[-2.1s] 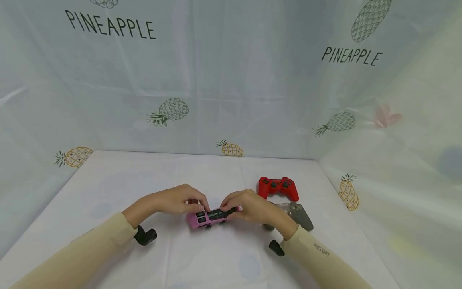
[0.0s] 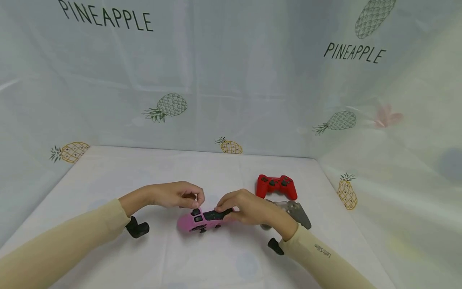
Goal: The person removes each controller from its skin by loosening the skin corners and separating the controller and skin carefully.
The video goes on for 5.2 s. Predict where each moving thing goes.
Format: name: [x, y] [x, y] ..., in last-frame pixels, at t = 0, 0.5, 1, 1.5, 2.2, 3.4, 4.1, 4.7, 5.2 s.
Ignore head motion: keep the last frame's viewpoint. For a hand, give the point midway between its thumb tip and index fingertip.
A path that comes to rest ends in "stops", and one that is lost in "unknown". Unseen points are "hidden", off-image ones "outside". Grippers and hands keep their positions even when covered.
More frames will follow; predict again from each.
black game controller: [212, 215] [211, 210] [206, 207] [206, 207] [206, 206] [208, 206] [208, 206] [205, 202] [202, 202]
pink silicone controller skin: [204, 222] [206, 217] [204, 214] [204, 214] [204, 212] [204, 214] [204, 214] [204, 210] [202, 211]
left hand: [196, 211] [186, 204] [179, 204] [181, 203] [193, 202] [193, 208] [192, 207] [182, 205] [172, 214]
right hand: [219, 220] [218, 216] [212, 210] [211, 209] [211, 208] [211, 208] [211, 210] [212, 206] [212, 203]

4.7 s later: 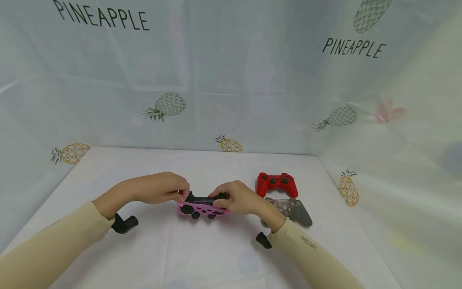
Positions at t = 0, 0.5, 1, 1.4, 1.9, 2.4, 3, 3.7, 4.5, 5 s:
black game controller: [204, 201] [202, 201] [203, 196] [204, 195] [204, 196] [206, 188] [206, 179] [204, 186] [206, 191] [206, 195]
pink silicone controller skin: [204, 210] [202, 210] [203, 205] [204, 204] [204, 205] [205, 196] [205, 188] [204, 195] [207, 198] [206, 204]
left hand: [181, 205] [172, 214] [176, 206] [180, 201] [182, 205] [184, 195] [186, 191] [182, 200] [185, 208] [184, 215]
right hand: [211, 205] [211, 202] [212, 198] [212, 195] [221, 197] [226, 198] [227, 191] [228, 200] [229, 206] [227, 213]

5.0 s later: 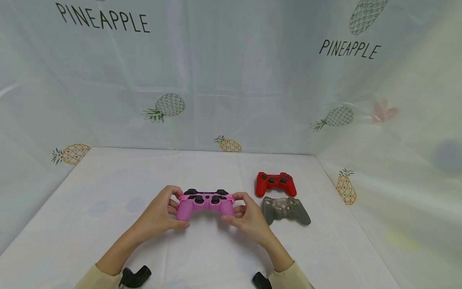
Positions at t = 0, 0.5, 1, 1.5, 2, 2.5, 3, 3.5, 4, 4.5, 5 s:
black game controller: [206, 194] [205, 192] [204, 192] [206, 192] [204, 192] [203, 193] [199, 192] [199, 190] [201, 187] [199, 186] [196, 188]
pink silicone controller skin: [206, 202] [205, 201] [204, 201] [206, 202] [204, 203] [203, 203] [198, 202] [199, 201] [201, 198] [196, 198] [194, 200]
left hand: [184, 214] [186, 206] [184, 204] [187, 204] [186, 203] [186, 204] [182, 199] [181, 197] [184, 196] [187, 196] [188, 198]
right hand: [227, 211] [226, 209] [224, 207] [221, 198] [216, 199] [216, 198] [214, 203] [215, 204] [216, 198] [203, 195] [202, 196]

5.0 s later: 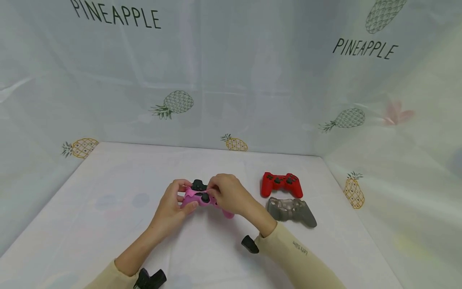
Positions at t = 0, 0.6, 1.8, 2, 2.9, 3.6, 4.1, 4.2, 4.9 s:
black game controller: [201, 187] [202, 187] [206, 182] [206, 182] [210, 184] [209, 196] [210, 200] [211, 198] [208, 201]
pink silicone controller skin: [199, 198] [200, 198] [198, 195] [197, 195] [211, 194] [209, 205] [210, 209] stops
left hand: [193, 196] [194, 197] [191, 191] [192, 191] [190, 193] [190, 204] [191, 216] [190, 215] [188, 220]
right hand: [207, 195] [209, 193] [208, 198] [209, 195] [227, 195] [226, 208] [227, 212] [227, 212] [227, 217]

